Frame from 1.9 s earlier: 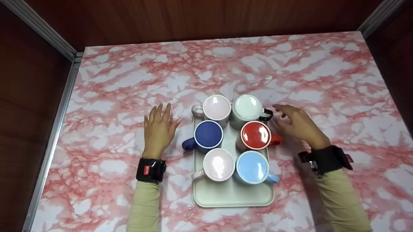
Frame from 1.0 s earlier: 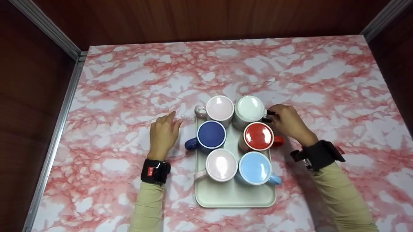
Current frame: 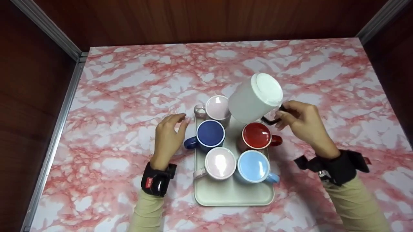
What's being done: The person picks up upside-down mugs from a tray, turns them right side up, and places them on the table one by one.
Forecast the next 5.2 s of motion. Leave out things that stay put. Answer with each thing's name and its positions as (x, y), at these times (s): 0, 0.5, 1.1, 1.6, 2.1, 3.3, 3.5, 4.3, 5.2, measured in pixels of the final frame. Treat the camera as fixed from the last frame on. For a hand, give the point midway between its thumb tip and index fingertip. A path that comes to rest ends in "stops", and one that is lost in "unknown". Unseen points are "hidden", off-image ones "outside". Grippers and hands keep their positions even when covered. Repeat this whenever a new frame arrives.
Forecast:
white ribbed mug with black rim and handle: (256, 98) (245, 104) (238, 110) (236, 109) (216, 98) (162, 93) stops
left hand: (192, 115) (231, 134) (235, 133) (235, 134) (217, 121) (171, 104) (171, 106) (170, 105) (196, 103)
right hand: (277, 111) (258, 128) (247, 134) (244, 136) (273, 116) (298, 107) (299, 109) (291, 112) (296, 121)

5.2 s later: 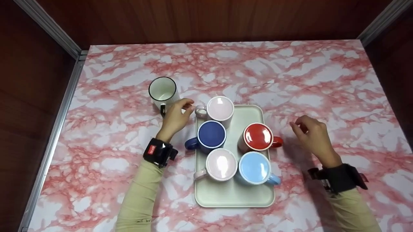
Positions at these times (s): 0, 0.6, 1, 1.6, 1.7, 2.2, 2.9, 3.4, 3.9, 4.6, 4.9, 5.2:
pale pink mug: (220, 111) (220, 111) (221, 111) (220, 109) (220, 109) (222, 98) (238, 112) (245, 114) (242, 111) (227, 89) (212, 73) (201, 65)
left hand: (197, 103) (208, 107) (207, 110) (206, 109) (205, 109) (203, 101) (222, 121) (231, 128) (235, 129) (219, 116) (209, 118) (206, 120)
right hand: (297, 123) (293, 126) (290, 128) (290, 128) (290, 128) (283, 131) (245, 143) (243, 138) (246, 135) (238, 114) (227, 97) (220, 88)

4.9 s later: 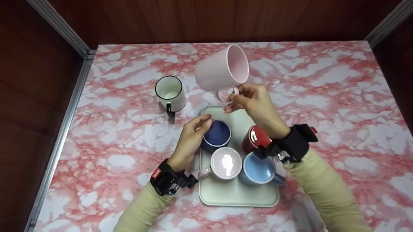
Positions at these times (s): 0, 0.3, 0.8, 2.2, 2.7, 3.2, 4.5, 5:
pale pink mug: (222, 68) (212, 63) (205, 60) (197, 87) (196, 88) stops
left hand: (215, 117) (212, 119) (211, 120) (210, 121) (209, 122) (209, 122) (202, 120) (201, 121)
right hand: (233, 96) (225, 87) (216, 81) (212, 99) (206, 104) (207, 108) (250, 88) (272, 105)

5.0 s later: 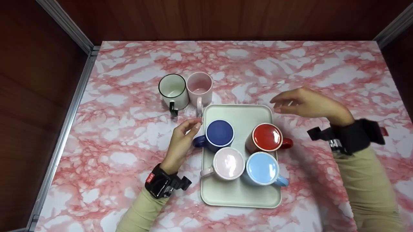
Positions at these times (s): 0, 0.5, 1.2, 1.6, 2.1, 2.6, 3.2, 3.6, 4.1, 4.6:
red mug with white interior: (265, 138) (265, 138) (265, 138) (266, 142) (265, 138) (269, 126) (266, 112) (261, 107) (254, 106) (251, 98)
left hand: (204, 121) (204, 121) (202, 120) (199, 121) (200, 120) (205, 116) (229, 125) (244, 126) (246, 123) (246, 116)
right hand: (277, 106) (290, 132) (286, 144) (285, 145) (284, 142) (285, 132) (276, 127) (265, 124) (260, 124) (258, 120)

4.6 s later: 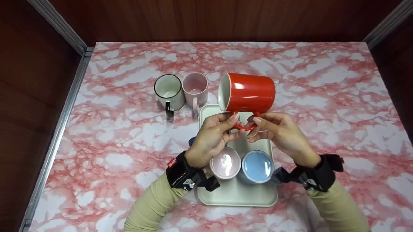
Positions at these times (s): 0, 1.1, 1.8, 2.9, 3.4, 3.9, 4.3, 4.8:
red mug with white interior: (247, 93) (224, 78) (226, 81) (223, 85) stops
left hand: (242, 115) (221, 95) (219, 94) (220, 97) (218, 100) (221, 104) (219, 107) (209, 120)
right hand: (254, 119) (287, 101) (290, 102) (293, 104) (294, 104) unknown

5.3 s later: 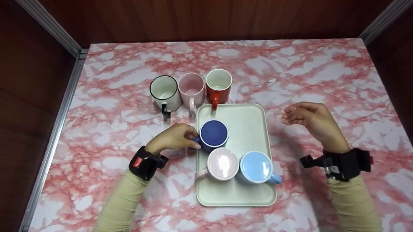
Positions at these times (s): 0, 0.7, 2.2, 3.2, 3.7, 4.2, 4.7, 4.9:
dark blue mug: (214, 135) (214, 135) (215, 122) (241, 118) (246, 119) (249, 119) (251, 118) (254, 116)
left hand: (202, 142) (202, 142) (201, 126) (224, 128) (232, 134) (238, 139) (241, 141) (234, 136)
right hand: (291, 109) (282, 117) (281, 123) (244, 151) (245, 147) (253, 147) (261, 147) (264, 145)

